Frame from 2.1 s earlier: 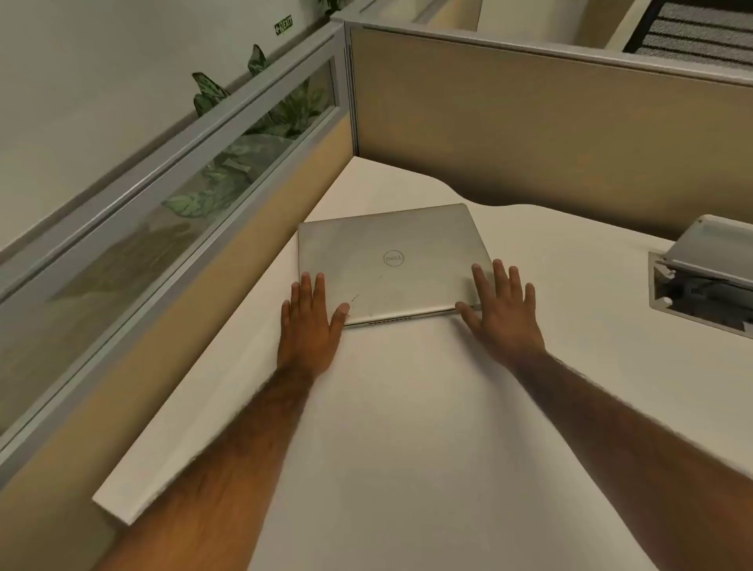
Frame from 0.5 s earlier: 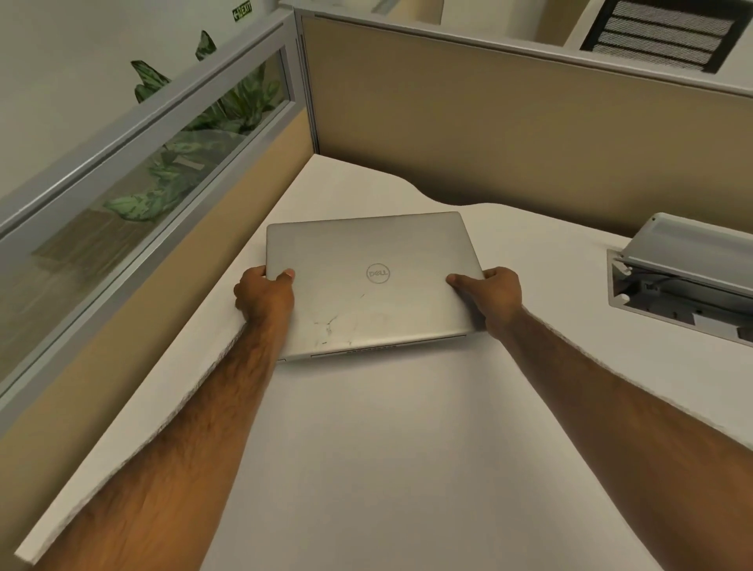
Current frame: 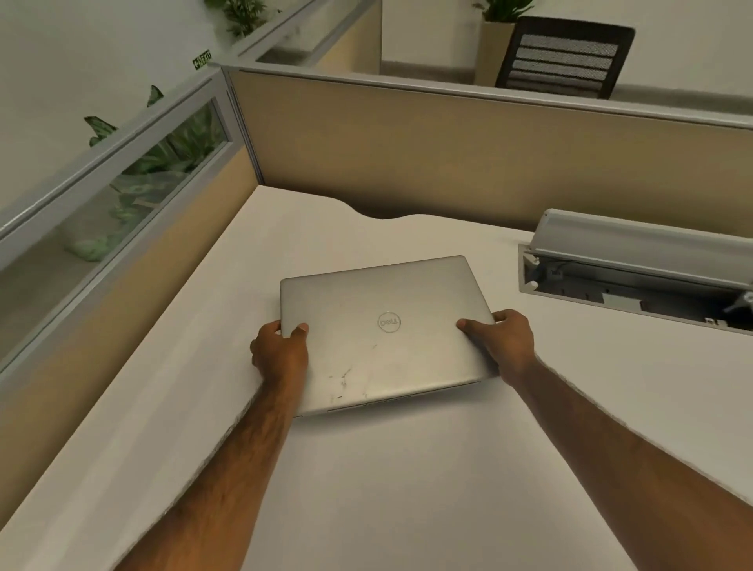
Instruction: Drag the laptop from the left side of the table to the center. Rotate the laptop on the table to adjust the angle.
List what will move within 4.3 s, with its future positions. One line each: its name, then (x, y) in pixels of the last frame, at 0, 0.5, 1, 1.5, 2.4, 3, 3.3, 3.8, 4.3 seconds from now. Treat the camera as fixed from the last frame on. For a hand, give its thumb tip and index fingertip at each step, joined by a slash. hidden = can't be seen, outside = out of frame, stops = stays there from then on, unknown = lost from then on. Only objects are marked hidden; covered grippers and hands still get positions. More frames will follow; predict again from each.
silver Dell laptop: (388, 325) (520, 390) (589, 434) (599, 442) (597, 441) (608, 446) (604, 444) (604, 442) (621, 438)
left hand: (303, 322)/(283, 324) (423, 381)/(397, 375) (488, 440)/(457, 434) (503, 471)/(470, 466) (509, 479)/(475, 472) (540, 393)/(508, 375) (544, 387)/(523, 360) (544, 382)/(528, 362) (553, 387)/(533, 365)
right hand: (457, 320)/(483, 324) (598, 394)/(625, 395) (665, 427)/(683, 426) (669, 417)/(681, 410) (665, 421)/(679, 410) (703, 489)/(695, 520) (670, 505)/(670, 523) (649, 517)/(659, 523) (676, 502)/(689, 508)

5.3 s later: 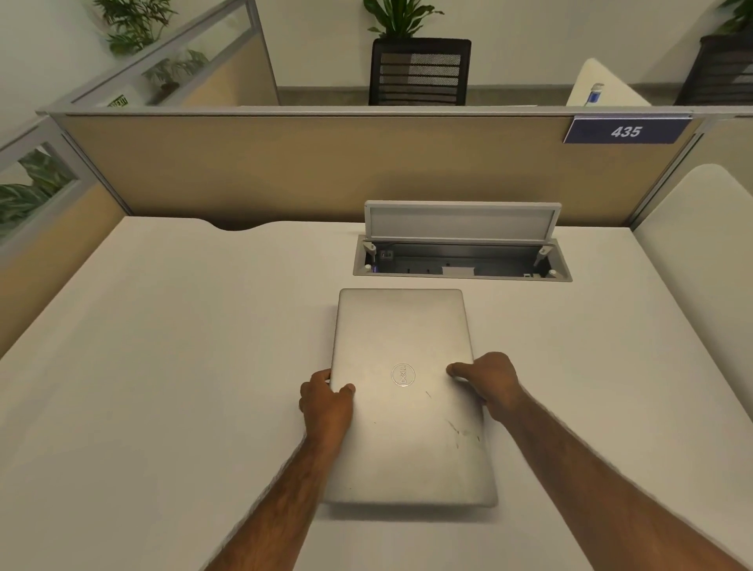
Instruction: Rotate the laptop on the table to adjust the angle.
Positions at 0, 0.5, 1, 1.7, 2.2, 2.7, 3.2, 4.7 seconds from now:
left hand: (350, 386)/(334, 375) (357, 407)/(342, 397) (360, 409)/(346, 401) (366, 416)/(351, 414) (356, 422)/(347, 415) (371, 431)/(353, 428) (381, 433)/(361, 434) (363, 337)/(343, 325)
right hand: (447, 373)/(483, 377) (447, 364)/(477, 358) (445, 365)/(478, 358) (440, 358)/(473, 351) (436, 357)/(460, 356) (432, 355)/(464, 346) (425, 342)/(452, 331) (484, 419)/(509, 439)

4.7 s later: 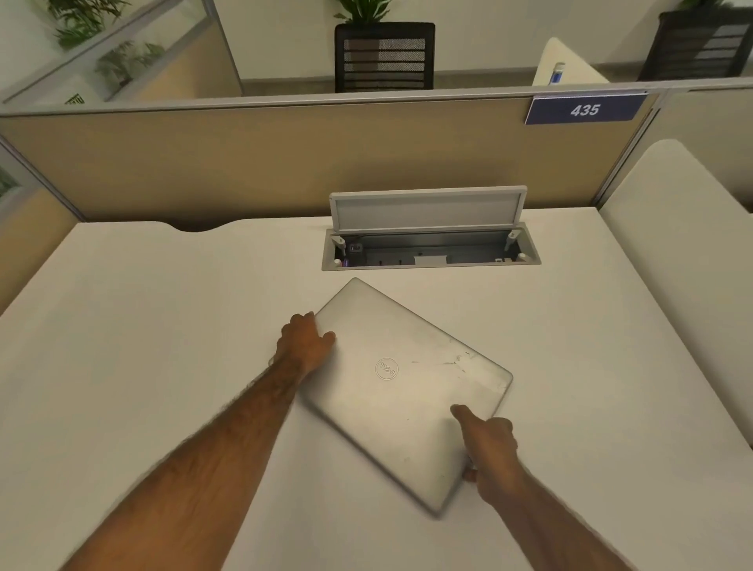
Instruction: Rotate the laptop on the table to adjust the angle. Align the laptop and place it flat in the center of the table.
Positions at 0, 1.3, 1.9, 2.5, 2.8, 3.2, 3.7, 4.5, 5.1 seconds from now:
silver Dell laptop: (388, 372) (392, 368) (397, 363) (407, 362) stops
left hand: (332, 334)/(312, 323) (311, 340)/(300, 329) (310, 365)/(296, 354) (322, 370)/(306, 360) (326, 369)/(311, 359) (326, 370)/(310, 360) (326, 371)/(309, 361) (325, 371)/(306, 359) (362, 371)/(343, 340)
right hand: (455, 408)/(483, 426) (459, 394)/(489, 401) (470, 366)/(496, 372) (476, 359)/(503, 357) (475, 358)/(500, 359) (473, 356)/(500, 355) (474, 357)/(502, 354) (471, 356)/(500, 352) (457, 363)/(497, 346)

